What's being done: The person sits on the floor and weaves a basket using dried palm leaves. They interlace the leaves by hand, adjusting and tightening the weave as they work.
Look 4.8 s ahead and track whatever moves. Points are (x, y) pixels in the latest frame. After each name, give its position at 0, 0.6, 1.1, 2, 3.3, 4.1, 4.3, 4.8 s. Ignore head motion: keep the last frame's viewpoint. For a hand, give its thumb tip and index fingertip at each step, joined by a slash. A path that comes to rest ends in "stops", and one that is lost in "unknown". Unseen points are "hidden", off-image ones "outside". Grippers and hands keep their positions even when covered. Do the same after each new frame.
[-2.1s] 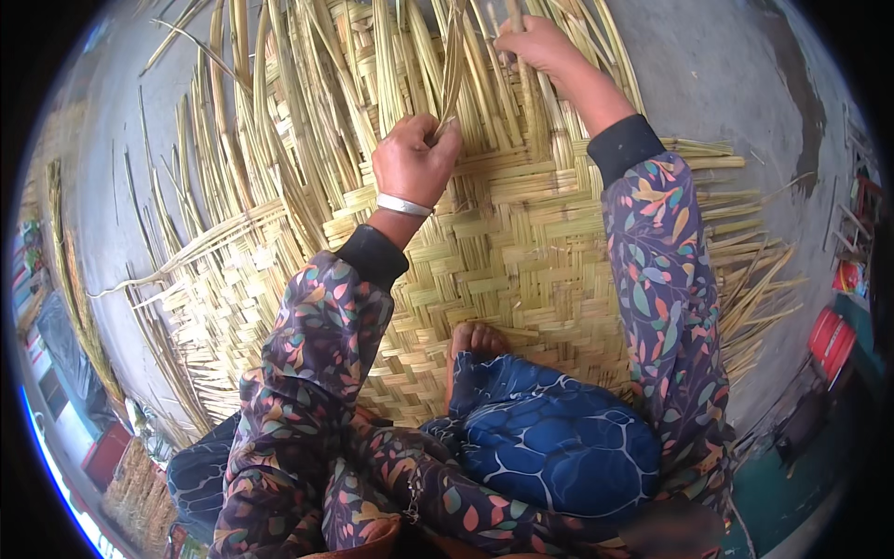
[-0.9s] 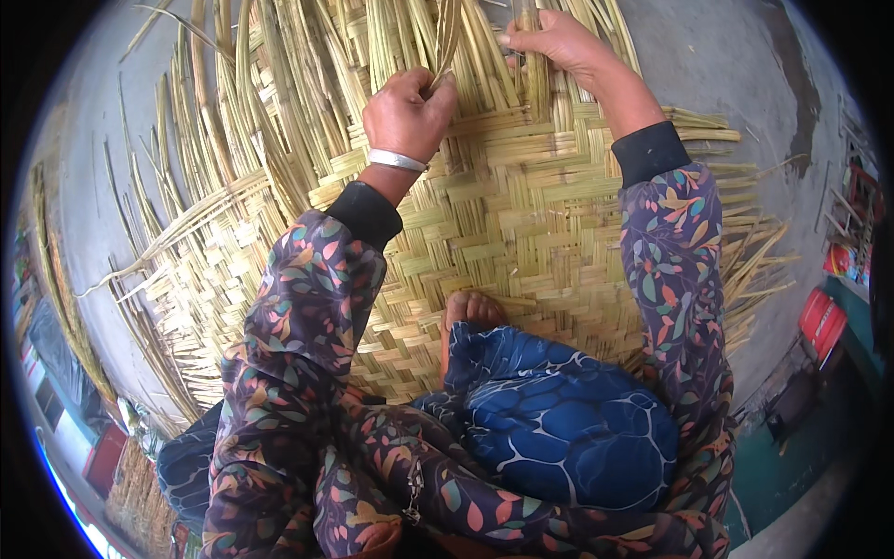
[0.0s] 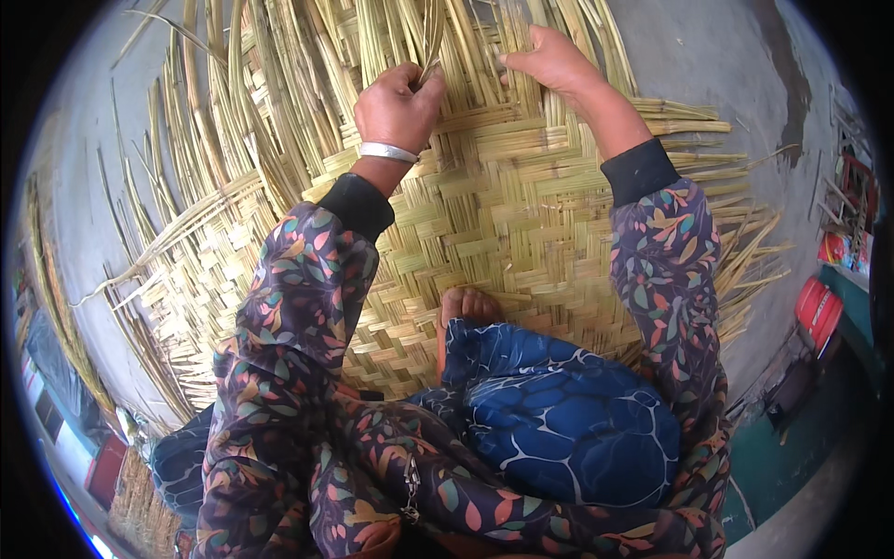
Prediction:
short flat dried palm leaf strip: (432, 39) (425, 33) (464, 37) (563, 66) (574, 91) (580, 93) (575, 90) (599, 94)
left hand: (437, 73)/(422, 90) (433, 76)/(414, 94) (450, 82)/(431, 92) (455, 83)/(437, 89) (455, 72)/(444, 60) (532, 61)/(538, 48) (535, 60)/(539, 53) (582, 93)/(554, 89)
right hand: (498, 58)/(508, 50) (493, 58)/(495, 49) (511, 44)/(499, 37) (590, 45)/(590, 41) (601, 76)/(597, 70) (619, 81)/(615, 71) (608, 82)/(603, 74) (635, 95)/(630, 84)

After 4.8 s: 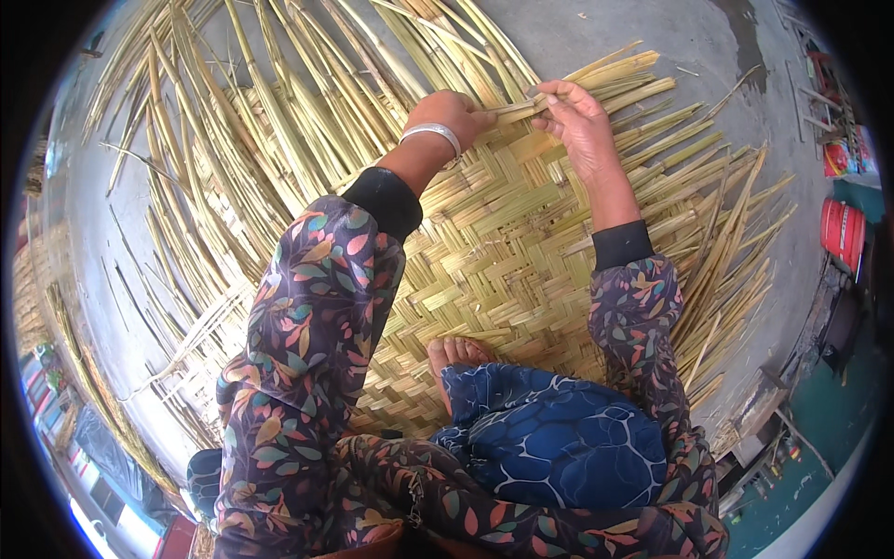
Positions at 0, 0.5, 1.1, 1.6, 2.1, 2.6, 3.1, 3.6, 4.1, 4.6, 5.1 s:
short flat dried palm leaf strip: (514, 112) (514, 105) (522, 106) (523, 105) (498, 115) (618, 35) (411, 206) (394, 212) (364, 219) (396, 238) (391, 220)
left hand: (496, 119)/(474, 123) (500, 118)/(465, 123) (500, 116)/(468, 121) (499, 111)/(471, 98) (315, 214)/(311, 214) (297, 235)/(289, 228) (404, 190)/(403, 168) (391, 222)/(404, 244) (380, 225)/(396, 240) (394, 242)/(416, 249) (394, 242)/(405, 256)
right hand: (549, 97)/(541, 88) (541, 79)/(537, 72) (562, 96)/(555, 91) (546, 81)/(539, 77) (529, 89)/(529, 91) (685, 35)/(679, 35) (426, 141)/(416, 146) (402, 126)/(395, 123) (331, 224)/(323, 227) (396, 147)/(385, 154) (374, 159)/(367, 173)

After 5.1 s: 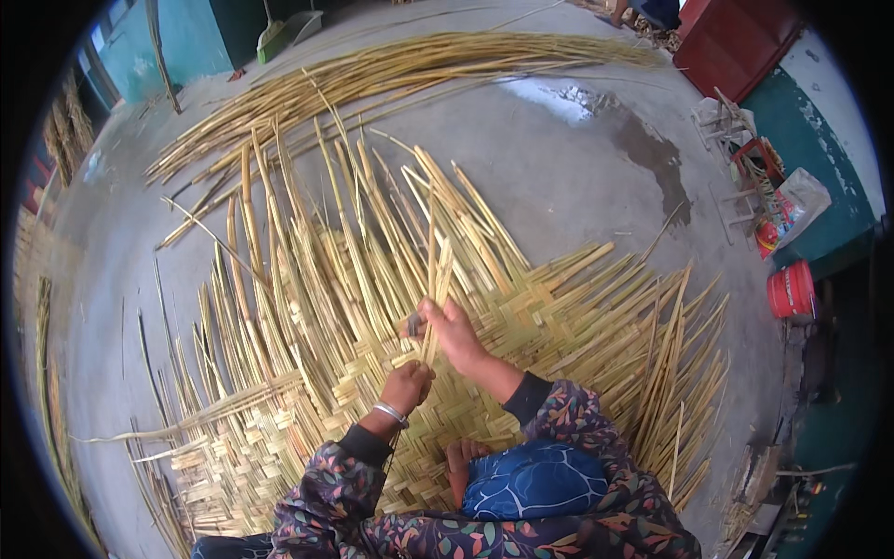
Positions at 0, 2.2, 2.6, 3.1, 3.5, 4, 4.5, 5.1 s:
long flat dried palm leaf strip: hidden (299, 380) (277, 393) (293, 377) (336, 342) (361, 327) (395, 324) (407, 315)
left hand: (425, 366)/(431, 378) (252, 407)/(246, 390) (256, 413)/(250, 414) (256, 397)/(251, 398) (274, 366)/(265, 352) (274, 371)/(263, 376) (280, 399)/(270, 405) (284, 381)/(279, 382)
right hand: (428, 300)/(419, 310) (452, 322)/(439, 307) (429, 320)/(424, 305) (436, 306)/(433, 295) (566, 229)/(562, 220) (437, 303)/(430, 284) (408, 312)/(425, 304) (434, 297)/(454, 287)

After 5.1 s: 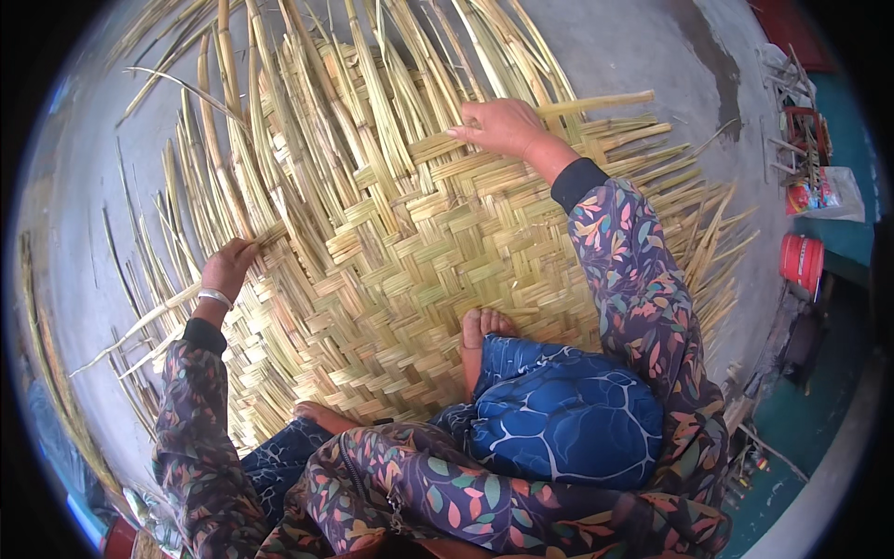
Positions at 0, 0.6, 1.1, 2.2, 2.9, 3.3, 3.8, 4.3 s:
long flat dried palm leaf strip: (416, 151) (361, 180) (359, 195) (423, 149) (385, 146) (384, 148) (416, 150) (446, 144)
left hand: (254, 247)/(250, 248) (262, 243)/(252, 256) (271, 257)/(259, 266) (450, 142)/(422, 153) (406, 132)/(396, 154) (406, 132)/(393, 156) (436, 146)/(421, 149) (443, 149)/(425, 156)
right hand: (451, 133)/(477, 124) (418, 145)/(442, 134) (424, 156)/(448, 144) (482, 95)/(476, 93) (425, 79)/(432, 70) (435, 63)/(432, 69) (492, 41)/(472, 39) (535, 110)/(531, 101)

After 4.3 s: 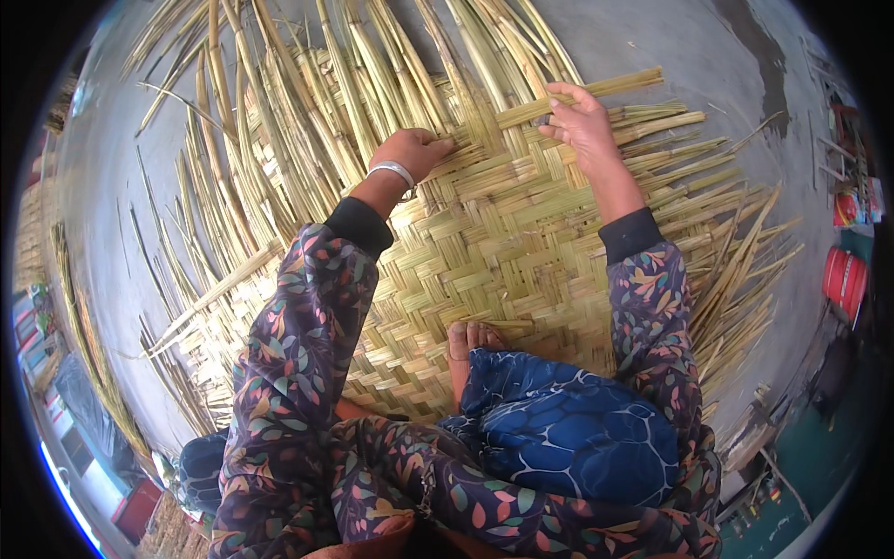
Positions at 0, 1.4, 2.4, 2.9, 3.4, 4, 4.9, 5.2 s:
long flat dried palm leaf strip: (454, 137) (455, 135) (456, 136) (475, 137) (466, 143) (441, 152) (436, 152) (446, 150)
left hand: (450, 142)/(436, 148) (447, 139)/(434, 140) (439, 133)/(429, 130) (542, 126)/(521, 125) (526, 103)/(509, 107) (515, 100)/(496, 111) (525, 110)/(513, 97) (526, 117)/(516, 109)
right hand: (551, 99)/(548, 88) (567, 84)/(572, 91) (561, 92)/(567, 98) (584, 104)/(574, 106) (534, 55)/(531, 62) (508, 70)/(525, 59) (546, 36)/(529, 30) (600, 73)/(594, 65)

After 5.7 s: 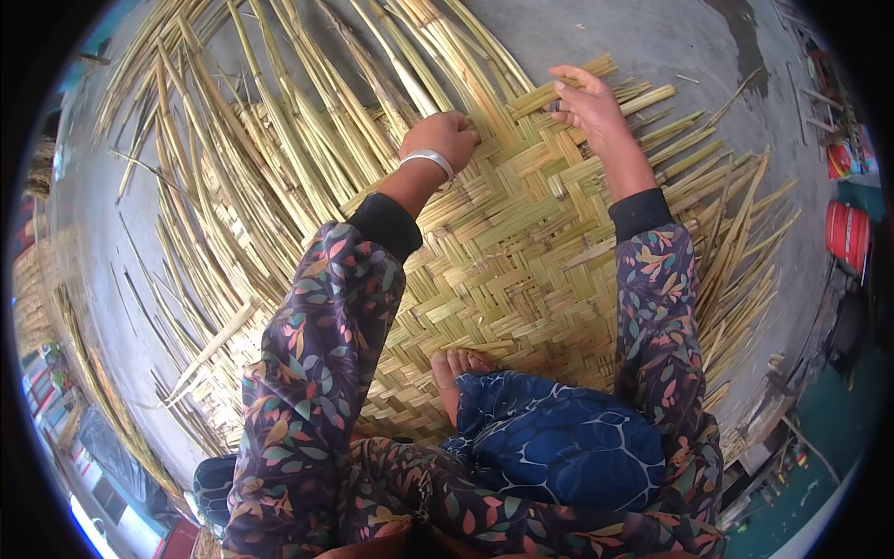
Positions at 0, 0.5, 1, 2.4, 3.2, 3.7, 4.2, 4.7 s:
long flat dried palm leaf strip: (405, 179) (387, 189) (369, 199) (235, 313) (203, 341) (181, 380) (81, 396) (99, 381)
left hand: (475, 136)/(467, 131) (456, 150)/(446, 127) (456, 180)/(439, 139) (223, 319)/(229, 317) (191, 349)/(194, 341) (170, 392)/(167, 384) (145, 407)/(148, 400) (144, 383)/(149, 383)
right hand: (555, 80)/(552, 70) (557, 91)/(555, 78) (565, 85)/(561, 71) (451, 187)/(449, 144) (314, 263)/(290, 243) (303, 279)/(282, 264) (76, 399)/(89, 398) (100, 381)/(107, 405)

